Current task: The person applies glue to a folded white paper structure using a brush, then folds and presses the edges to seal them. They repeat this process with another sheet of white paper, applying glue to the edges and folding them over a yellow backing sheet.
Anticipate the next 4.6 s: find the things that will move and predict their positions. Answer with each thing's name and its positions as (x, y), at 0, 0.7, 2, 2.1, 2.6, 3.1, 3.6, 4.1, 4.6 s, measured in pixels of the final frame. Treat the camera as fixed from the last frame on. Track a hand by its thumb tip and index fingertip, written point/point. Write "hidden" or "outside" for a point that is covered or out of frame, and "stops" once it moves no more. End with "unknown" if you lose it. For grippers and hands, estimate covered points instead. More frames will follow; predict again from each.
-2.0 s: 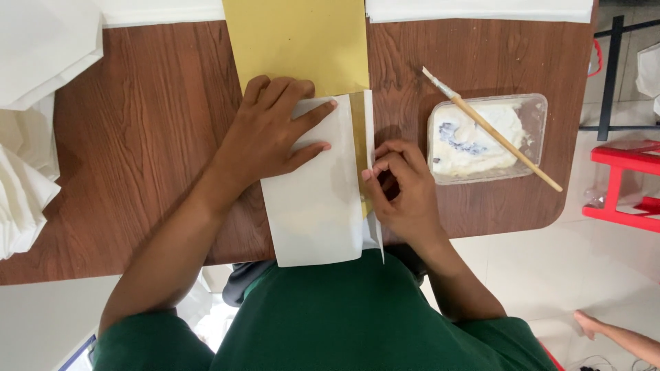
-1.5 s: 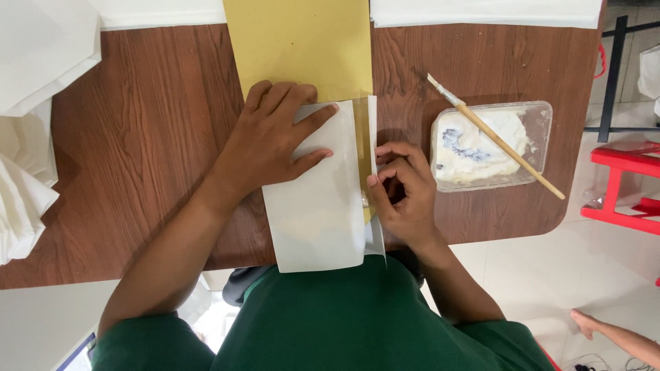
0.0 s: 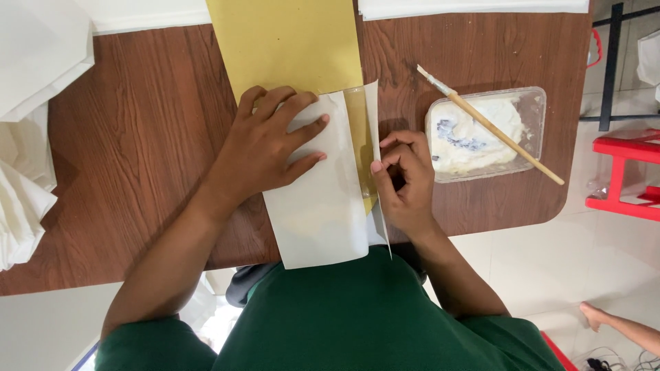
left hand: (321, 151)/(324, 124) (332, 129)/(331, 98) (314, 125)/(310, 123) (310, 142)/(306, 132) (319, 185)/(331, 135) (326, 181)/(335, 121) (329, 178)/(333, 114) (331, 158)/(330, 98) (337, 156)/(326, 94)
right hand: (377, 158)/(383, 174) (374, 159)/(384, 175) (365, 168)/(372, 177) (365, 167)/(372, 177) (354, 165)/(362, 179) (354, 163)/(360, 177) (366, 159)/(374, 175) (350, 164)/(356, 172) (348, 165)/(365, 173)

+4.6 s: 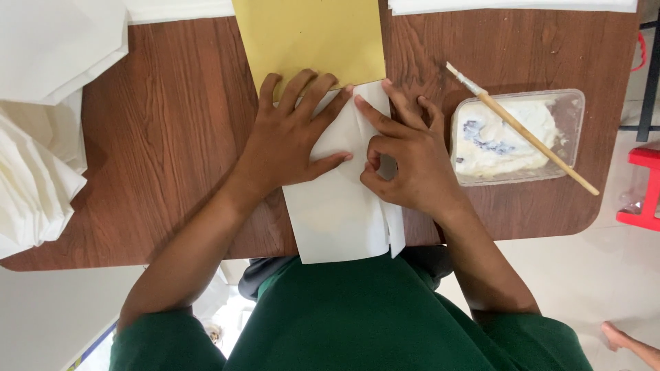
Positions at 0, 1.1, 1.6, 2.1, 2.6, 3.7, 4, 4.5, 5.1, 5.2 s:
folded white paper sheet: (333, 173) (344, 175) (344, 167) (344, 165) (345, 171) (335, 170) (339, 174) (324, 174) (317, 173) (316, 175)
yellow backing sheet: (311, 39) (311, 39) (316, 76) (322, 75) (322, 75) (305, 60) (311, 51) (317, 62) stops
left hand: (357, 152)/(349, 88) (363, 181)/(354, 92) (370, 230)/(356, 132) (371, 231)/(358, 132) (346, 158)/(351, 117) (356, 216)/(349, 157) (345, 254)/(353, 215) (320, 248)/(335, 226) (305, 253)/(304, 234) (303, 255)/(299, 239)
right hand: (367, 162)/(385, 171) (381, 257)/(393, 227) (390, 245)/(399, 238) (389, 237)/(393, 242) (394, 247)/(399, 248) (406, 246)/(404, 231) (411, 220)/(405, 213) (422, 216)/(414, 215) (425, 215)/(417, 216) (430, 214)/(421, 216)

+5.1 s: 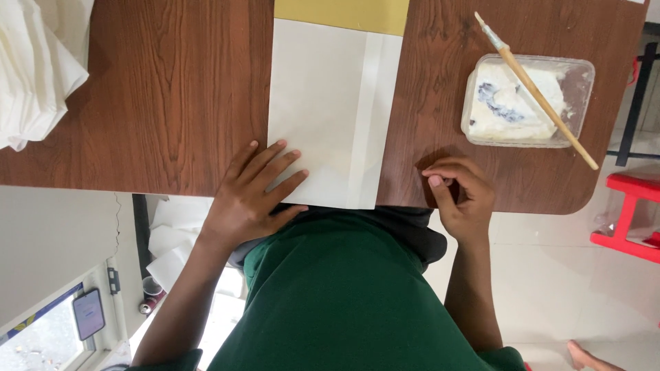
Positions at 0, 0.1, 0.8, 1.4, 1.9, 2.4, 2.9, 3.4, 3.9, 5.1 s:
folded white paper sheet: (329, 115) (328, 116) (328, 116) (337, 120) (339, 119) (338, 118) (338, 110) (339, 109) (341, 104) (341, 101)
left hand: (305, 200)/(308, 176) (304, 200)/(303, 179) (283, 173)/(306, 160) (287, 171)/(318, 147) (321, 172)/(331, 134) (338, 148)/(329, 145) (335, 122)/(329, 124) (339, 103)/(335, 112) (337, 90)/(334, 92) (329, 106)/(335, 93)
right hand: (432, 169)/(423, 172) (437, 168)/(427, 172) (439, 167)/(429, 170) (422, 165)/(413, 161) (378, 157)/(380, 156) (378, 150)/(379, 150) (354, 124)/(360, 132) (352, 110)/(352, 114) (353, 102)/(354, 101) (317, 210)/(315, 163)

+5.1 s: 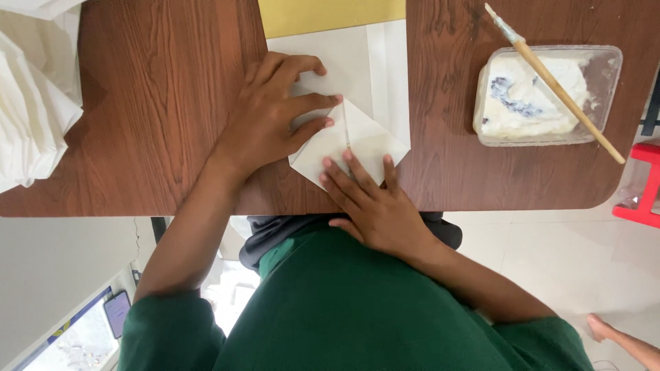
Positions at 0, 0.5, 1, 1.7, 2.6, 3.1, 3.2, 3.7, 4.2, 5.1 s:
folded white paper sheet: (343, 108) (346, 121) (347, 118) (349, 116) (348, 122) (351, 124) (351, 123) (345, 122) (339, 121) (355, 115)
left hand: (332, 116)/(336, 102) (334, 122)/(320, 115) (327, 139)/(316, 136) (320, 138)/(316, 133) (329, 140)/(321, 139) (324, 147)/(318, 117) (323, 146)/(318, 117) (315, 136)/(307, 119) (323, 168)/(329, 153) (341, 136)/(343, 102)
right hand: (326, 220)/(320, 174) (376, 133)/(374, 112) (380, 128)/(377, 122) (385, 126)/(381, 125) (362, 145)/(386, 132) (372, 136)/(384, 116) (352, 145)/(381, 116) (361, 164)/(380, 135) (367, 148)/(358, 138) (550, 65)/(577, 36)

